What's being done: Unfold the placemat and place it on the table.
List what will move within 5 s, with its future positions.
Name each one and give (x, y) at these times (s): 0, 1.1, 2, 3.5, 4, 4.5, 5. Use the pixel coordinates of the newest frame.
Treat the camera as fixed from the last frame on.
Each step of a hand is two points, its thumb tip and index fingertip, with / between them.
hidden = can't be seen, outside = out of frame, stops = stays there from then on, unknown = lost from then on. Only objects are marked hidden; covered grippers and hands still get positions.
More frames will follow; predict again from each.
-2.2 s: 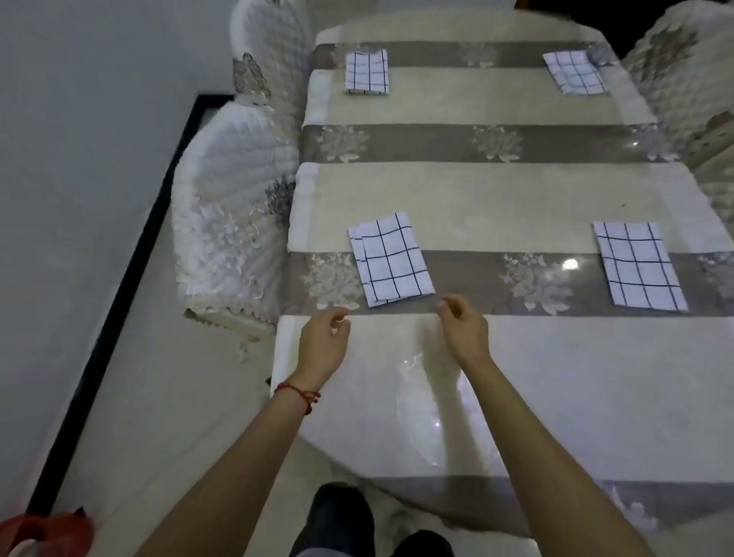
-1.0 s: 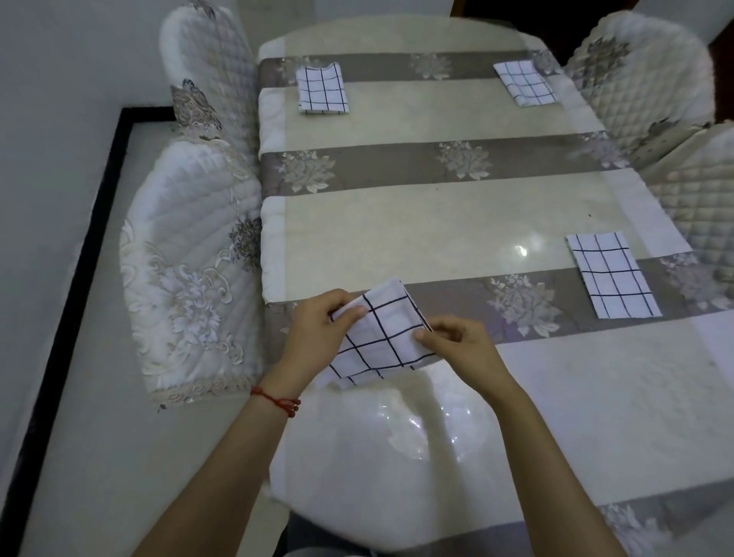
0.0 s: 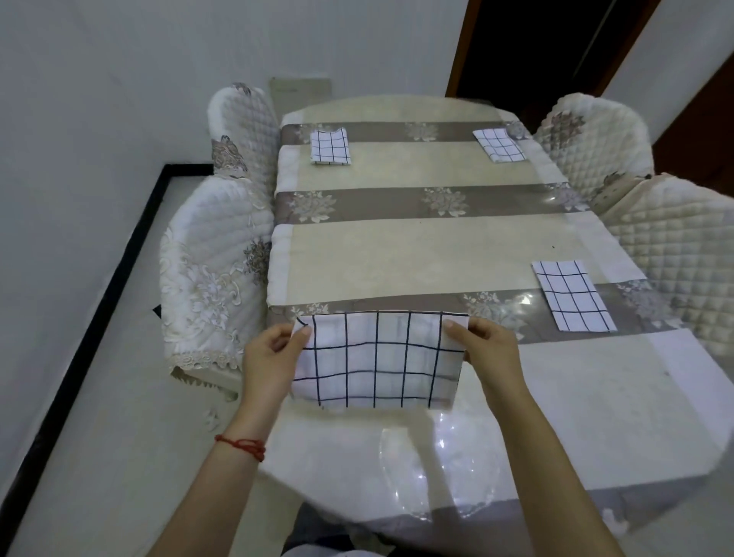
white grid-patterned placemat: (377, 358) (430, 372) (406, 348) (366, 275) (297, 259) (330, 233) (362, 195)
left hand: (310, 326)/(308, 336) (400, 325)/(386, 307) (326, 291)/(308, 263) (351, 251)/(354, 269) (274, 205)/(275, 209) (295, 147)/(290, 149) (362, 110)/(356, 112)
right hand: (441, 320)/(443, 337) (434, 327)/(447, 343) (462, 293)/(486, 315) (329, 268)/(356, 277) (355, 253)/(360, 276) (444, 233)/(445, 261) (467, 218)/(461, 222)

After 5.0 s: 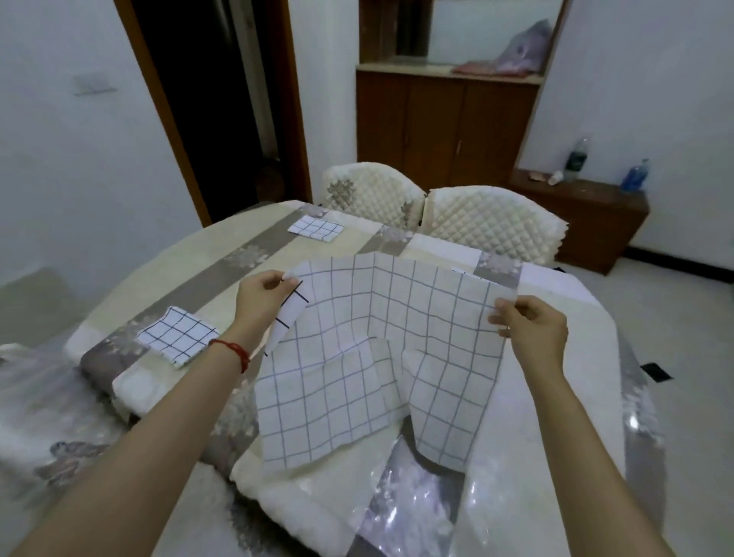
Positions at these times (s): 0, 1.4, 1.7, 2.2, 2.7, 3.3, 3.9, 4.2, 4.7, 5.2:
white grid-patterned placemat: (381, 350) (370, 395) (376, 395) (379, 407) (379, 411) stops
left hand: (297, 279)/(299, 286) (262, 384)/(284, 388) (330, 402)/(335, 393) (337, 419)/(337, 398) (332, 426)/(334, 398) (376, 418)/(378, 396) (377, 420)/(380, 393) (377, 421)/(380, 395) (369, 357)/(370, 338) (350, 400)/(352, 374)
right hand: (499, 299)/(497, 305) (471, 545)/(457, 517) (413, 434)/(435, 423) (406, 446)/(436, 428) (407, 457)/(437, 440) (384, 409)/(396, 397) (442, 387)/(462, 375) (395, 403)/(417, 389) stops

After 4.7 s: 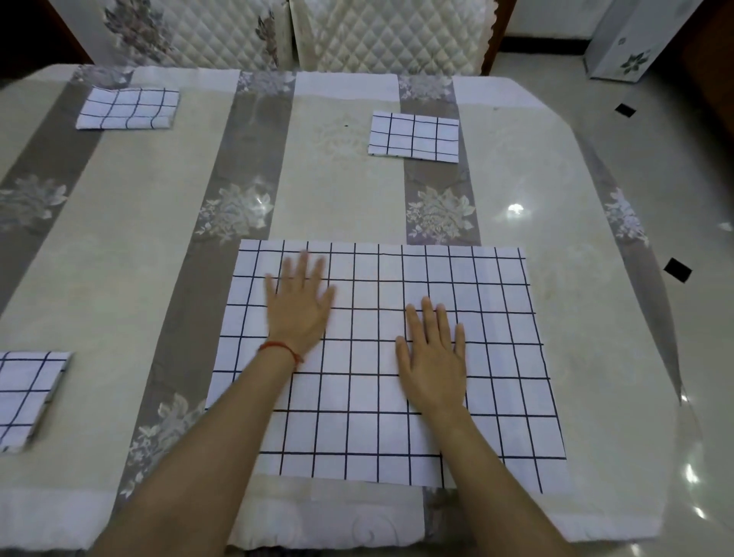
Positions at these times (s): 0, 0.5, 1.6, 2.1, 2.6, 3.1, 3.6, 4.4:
white grid-patterned placemat: (21, 397) (21, 397) (21, 397) (17, 402) outside outside outside outside
left hand: (330, 285)/(316, 258) (337, 358)/(319, 321) outside outside/(10, 351) outside outside outside outside
right hand: (404, 336)/(417, 301) (404, 338)/(413, 300) (51, 381)/(71, 349) (46, 390)/(57, 360) outside outside outside outside

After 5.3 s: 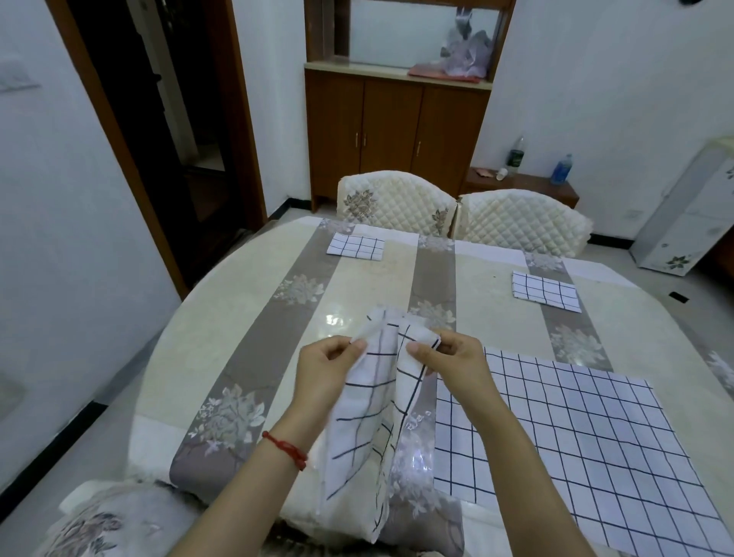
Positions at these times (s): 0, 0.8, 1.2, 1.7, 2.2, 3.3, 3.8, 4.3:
white grid-patterned placemat: (378, 408) (345, 368) (336, 394) (337, 359) (315, 304) (306, 410) (318, 393) (319, 388)
left hand: (365, 338)/(364, 353) (319, 301)/(311, 330) (361, 316)/(346, 345) (217, 310)/(214, 309) (136, 227)/(140, 235) (231, 318)/(240, 314) (243, 307)/(249, 304) (248, 302)/(249, 296)
right hand: (405, 344)/(407, 341) (409, 324)/(419, 299) (380, 318)/(377, 315) (441, 292)/(442, 291) (468, 248)/(466, 259) (416, 347)/(415, 358) (419, 338)/(418, 349) (417, 333)/(427, 335)

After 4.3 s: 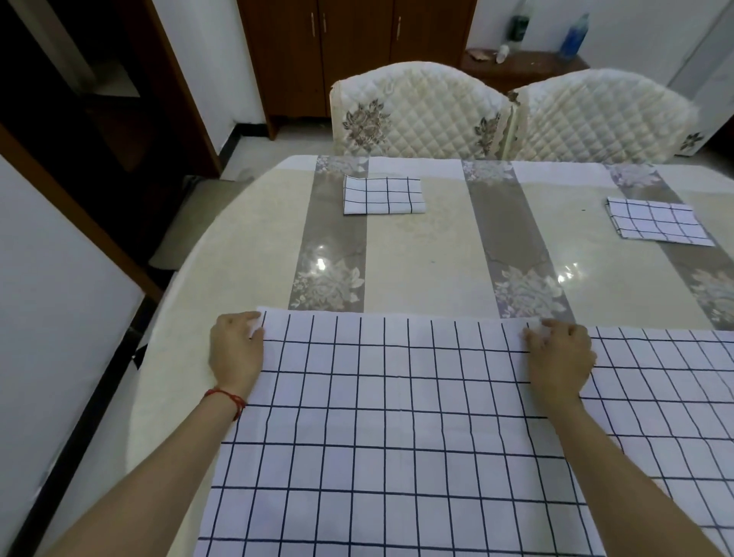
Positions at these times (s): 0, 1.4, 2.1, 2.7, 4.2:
left hand: (258, 329)/(256, 317) (378, 382)/(357, 354) (409, 440)/(395, 400) (306, 477)/(269, 410) outside
right hand: (531, 331)/(543, 329) (484, 370)/(504, 348) (484, 441)/(497, 395) (480, 434)/(495, 395) (72, 544)/(89, 549)

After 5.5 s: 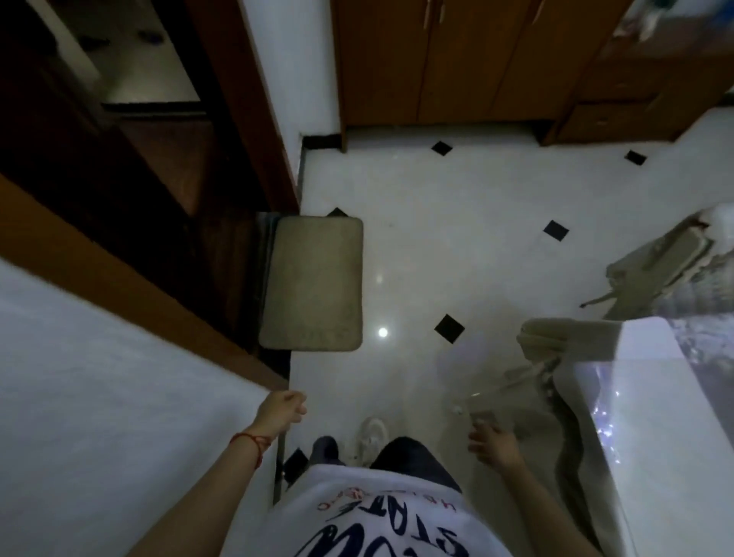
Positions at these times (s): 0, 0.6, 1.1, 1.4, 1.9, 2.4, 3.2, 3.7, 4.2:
left hand: (303, 394)/(306, 400) (395, 239)/(393, 244) (536, 231)/(532, 240) (628, 268)/(633, 273) outside outside outside outside outside
right hand: (476, 422)/(469, 432) (511, 327)/(500, 331) (539, 353)/(531, 345) (684, 360)/(676, 350) outside outside outside outside outside

